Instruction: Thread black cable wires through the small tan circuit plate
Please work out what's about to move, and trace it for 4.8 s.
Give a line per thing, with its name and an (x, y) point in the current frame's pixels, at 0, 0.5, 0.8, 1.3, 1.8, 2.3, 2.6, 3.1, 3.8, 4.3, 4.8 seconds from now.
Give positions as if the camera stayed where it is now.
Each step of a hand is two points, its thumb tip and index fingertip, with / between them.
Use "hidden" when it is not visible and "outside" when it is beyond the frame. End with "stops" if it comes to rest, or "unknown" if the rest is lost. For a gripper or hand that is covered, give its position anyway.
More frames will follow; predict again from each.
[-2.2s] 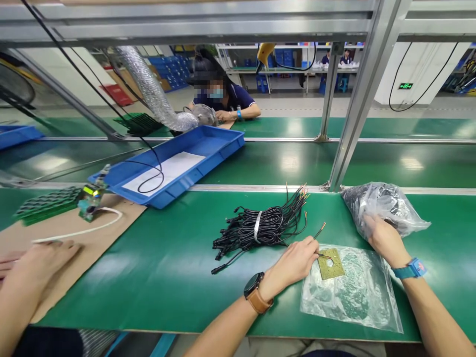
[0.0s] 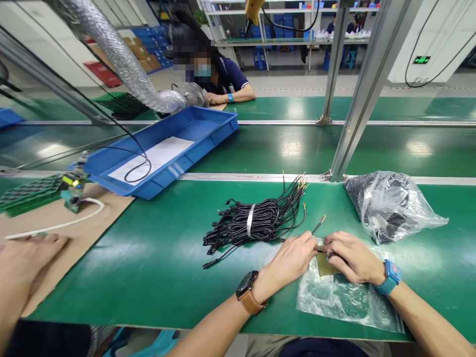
black cable with stripped wire ends: (315, 249) (318, 248) (315, 247) (314, 251) (316, 260) (316, 260) (316, 260) (316, 260) (316, 262) (318, 251) (316, 249)
left hand: (313, 250)/(311, 253) (318, 251)/(312, 253) (316, 247)/(312, 252) (311, 251)/(309, 254) outside unknown
right hand: (331, 258)/(327, 257) (338, 237)/(342, 234) (342, 243)/(345, 239) (331, 258)/(328, 259) (320, 243)/(324, 238) (319, 245)/(324, 237) (320, 245)/(325, 239) (329, 240)/(333, 237) (335, 243)/(335, 239) (339, 243)/(338, 240) (332, 264)/(326, 259)

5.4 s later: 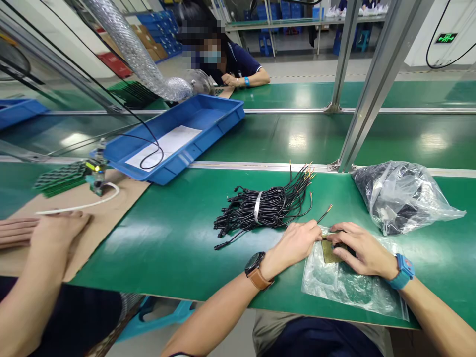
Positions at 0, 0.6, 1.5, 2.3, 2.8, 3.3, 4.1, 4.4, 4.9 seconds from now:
black cable with stripped wire ends: (321, 237) (324, 237) (323, 241) hidden hidden (350, 254) (307, 227) (313, 226) (317, 228)
small black cable grommet: hidden (345, 226) (335, 239) hidden hidden hidden (316, 225) (322, 225) (322, 229)
left hand: (316, 235)/(314, 240) (330, 240)/(332, 237) (327, 238)/(328, 243) unknown
right hand: (337, 252)/(329, 245) (344, 229)/(342, 225) (338, 240)/(337, 237) (338, 238)/(338, 240) (338, 243)/(334, 244) (333, 250)/(323, 242) (327, 221)/(324, 219) (328, 228)/(327, 225) (326, 234)/(324, 235)

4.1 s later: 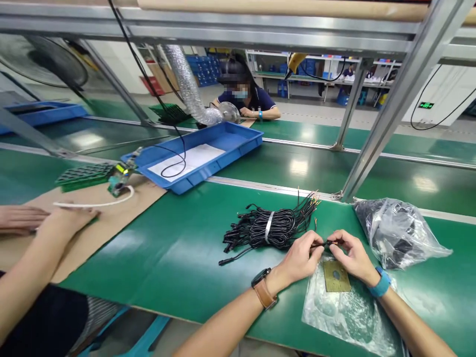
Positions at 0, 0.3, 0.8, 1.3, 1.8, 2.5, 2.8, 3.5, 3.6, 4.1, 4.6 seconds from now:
black cable with stripped wire ends: (320, 245) (323, 250) (325, 255) (326, 253) (325, 252) (323, 251) (301, 301) stops
black cable with stripped wire ends: (315, 229) (315, 229) (315, 229) (315, 229) (315, 229) (315, 229) (323, 244) (328, 245) (330, 257) (325, 266) (324, 266)
small black cable grommet: (328, 244) (331, 246) (330, 249) (331, 249) (332, 249) (331, 247) (320, 279) (320, 279) (320, 279) (320, 279) hidden
small black cable grommet: hidden hidden hidden hidden hidden hidden hidden hidden hidden (356, 251) (337, 258)
left hand: (320, 247)/(321, 247) (321, 249)/(322, 254) (320, 254)/(322, 259) (322, 251)/(322, 258) (322, 253)/(323, 257) (319, 251)/(319, 258) (321, 259)/(314, 267) (326, 248)/(326, 251) (327, 256)/(327, 259) (322, 264)/(319, 269) (323, 262)/(319, 267)
right hand: (331, 245)/(329, 243) (332, 254)/(330, 251) (329, 260)/(328, 261) (331, 258)/(331, 259) (329, 257)/(326, 257) (371, 252)/(366, 256) (392, 240)/(396, 255) (381, 241)/(377, 237) (384, 237)/(381, 237) (355, 254)/(353, 251) (343, 260)/(339, 265)

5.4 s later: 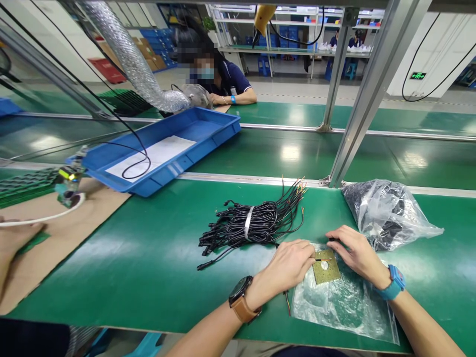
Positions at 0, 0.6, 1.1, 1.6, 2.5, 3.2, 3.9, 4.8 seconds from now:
black cable with stripped wire ends: (315, 259) (317, 256) (315, 253) (316, 254) (313, 250) (312, 250) (311, 250) (309, 278)
small black cable grommet: (330, 243) (331, 241) (330, 249) (327, 251) (319, 251) (317, 251) (317, 250) (313, 279)
left hand: (313, 258)/(309, 262) (322, 258)/(324, 258) (320, 253)/(322, 256) (320, 253)/(322, 259) (312, 250)/(313, 258) (311, 252)/(312, 260) (311, 250)/(311, 258) (310, 267)/(308, 272)
right hand: (331, 243)/(326, 240) (331, 245)/(324, 239) (328, 253)/(327, 250) (327, 257)/(325, 254) (319, 256)/(317, 257) (317, 256)/(317, 259) (318, 255)/(316, 257) (365, 227)/(366, 221)

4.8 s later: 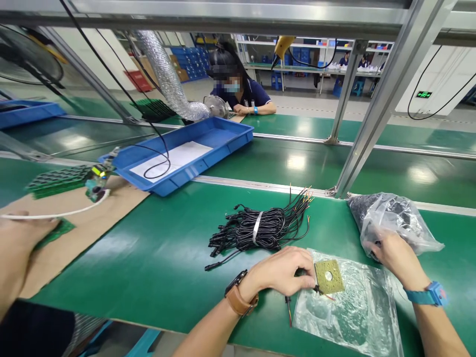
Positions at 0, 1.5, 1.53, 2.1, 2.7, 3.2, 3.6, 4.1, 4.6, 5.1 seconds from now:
left hand: (314, 276)/(312, 281) (309, 268)/(310, 273) (308, 268)/(309, 273) (312, 268)/(312, 269) (312, 269)/(309, 274) (312, 268)/(310, 270) (314, 264)/(309, 269) (313, 265)/(311, 270) (311, 266)/(311, 272) (327, 283)/(329, 272)
right hand: (370, 240)/(371, 233) (330, 270)/(327, 270) (330, 271)/(326, 272) (332, 266)/(332, 272) (335, 266)/(332, 271) (332, 270)/(330, 275) (332, 269)/(324, 271) (333, 268)/(327, 274) (337, 265)/(328, 271) (341, 248)/(339, 245)

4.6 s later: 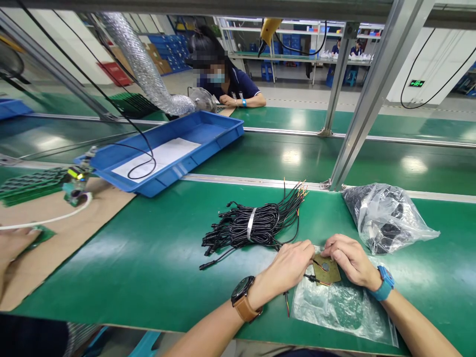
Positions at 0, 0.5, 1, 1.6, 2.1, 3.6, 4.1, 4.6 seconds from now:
small tan square plate with a hole: (326, 269) (328, 269) (330, 259) (330, 269) stops
small black cable grommet: hidden (341, 235) (336, 235) (333, 242) (326, 248) (325, 251) (323, 254) (324, 255)
left hand: (308, 259)/(308, 264) (323, 274)/(325, 264) (321, 255)/(323, 258) (319, 252)/(322, 257) (318, 252)/(323, 256) (317, 254)/(318, 260) stops
right hand: (332, 257)/(324, 263) (336, 239)/(334, 237) (334, 240)/(329, 235) (330, 244)/(330, 244) (328, 249)/(327, 249) (326, 253)/(326, 251) (327, 256)/(324, 257) (327, 256)/(323, 257)

